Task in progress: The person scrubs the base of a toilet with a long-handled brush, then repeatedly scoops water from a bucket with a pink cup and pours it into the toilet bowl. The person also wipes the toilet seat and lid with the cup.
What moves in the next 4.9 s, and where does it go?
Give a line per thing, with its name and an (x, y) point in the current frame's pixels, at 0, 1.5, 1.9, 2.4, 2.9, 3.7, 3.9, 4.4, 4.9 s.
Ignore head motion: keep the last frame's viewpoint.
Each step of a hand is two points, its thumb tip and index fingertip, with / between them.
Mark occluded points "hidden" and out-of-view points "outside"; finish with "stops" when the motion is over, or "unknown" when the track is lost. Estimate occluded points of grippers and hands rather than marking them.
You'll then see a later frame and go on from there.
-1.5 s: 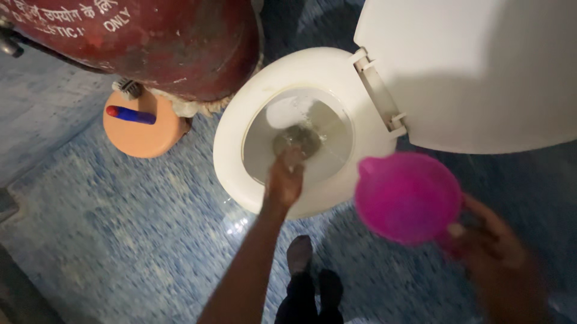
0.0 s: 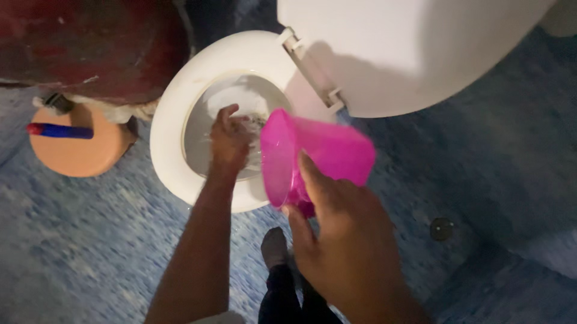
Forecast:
pink plastic cup: (311, 160) (281, 218) (259, 237) (220, 286) outside outside outside outside outside
left hand: (247, 137)/(237, 114) (240, 253)/(242, 227) (215, 300)/(211, 269) outside outside outside outside outside outside
right hand: (290, 215)/(305, 157) (311, 273)/(322, 223) outside/(296, 277) outside outside outside outside outside outside

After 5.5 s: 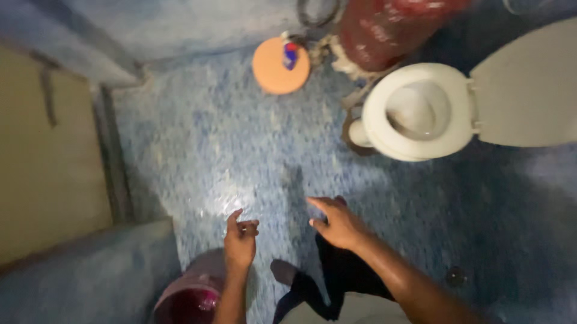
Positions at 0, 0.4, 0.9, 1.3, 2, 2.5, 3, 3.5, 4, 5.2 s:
long-handled toilet brush: (296, 41) (296, 41) (296, 41) (296, 41) (307, 76) (280, 70) (260, 72) (277, 75) (282, 72) (274, 70)
blue cleaner bottle with red cap: (290, 57) (290, 57) (290, 57) (290, 57) (290, 57) (290, 57) (290, 57) (290, 57) (282, 74) (272, 39)
left hand: (249, 226)/(241, 213) (275, 170)/(273, 157) (300, 108)/(301, 104) (291, 93)/(290, 89) (274, 95)/(272, 91) (266, 105)/(262, 99) (277, 123)/(273, 117) (275, 131)/(272, 134) (282, 96)/(280, 108) (268, 83)/(273, 88)
right hand: (312, 222)/(308, 198) (330, 170)/(330, 154) (326, 107)/(327, 102) (327, 81)/(329, 78) (313, 72)/(314, 70) (286, 67)/(284, 62) (276, 63)/(271, 58) (284, 69)/(276, 60) (283, 67)/(277, 57) (285, 66)/(280, 56)

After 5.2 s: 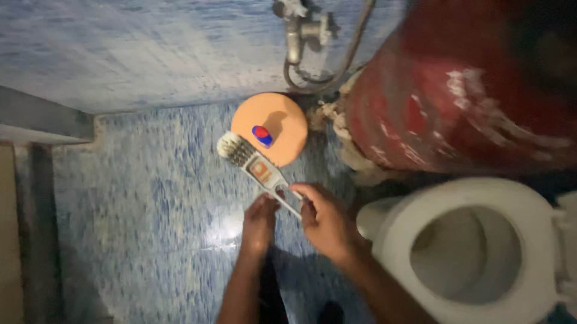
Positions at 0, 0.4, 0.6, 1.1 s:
long-handled toilet brush: (278, 187) (285, 222) (293, 223) (410, 235)
left hand: (269, 198)/(277, 199) (284, 221)/(294, 216) (296, 226)/(301, 220) (367, 261)/(361, 241)
right hand: (302, 202)/(291, 184) (303, 250)/(300, 215) (319, 276)/(324, 233) (416, 310)/(421, 283)

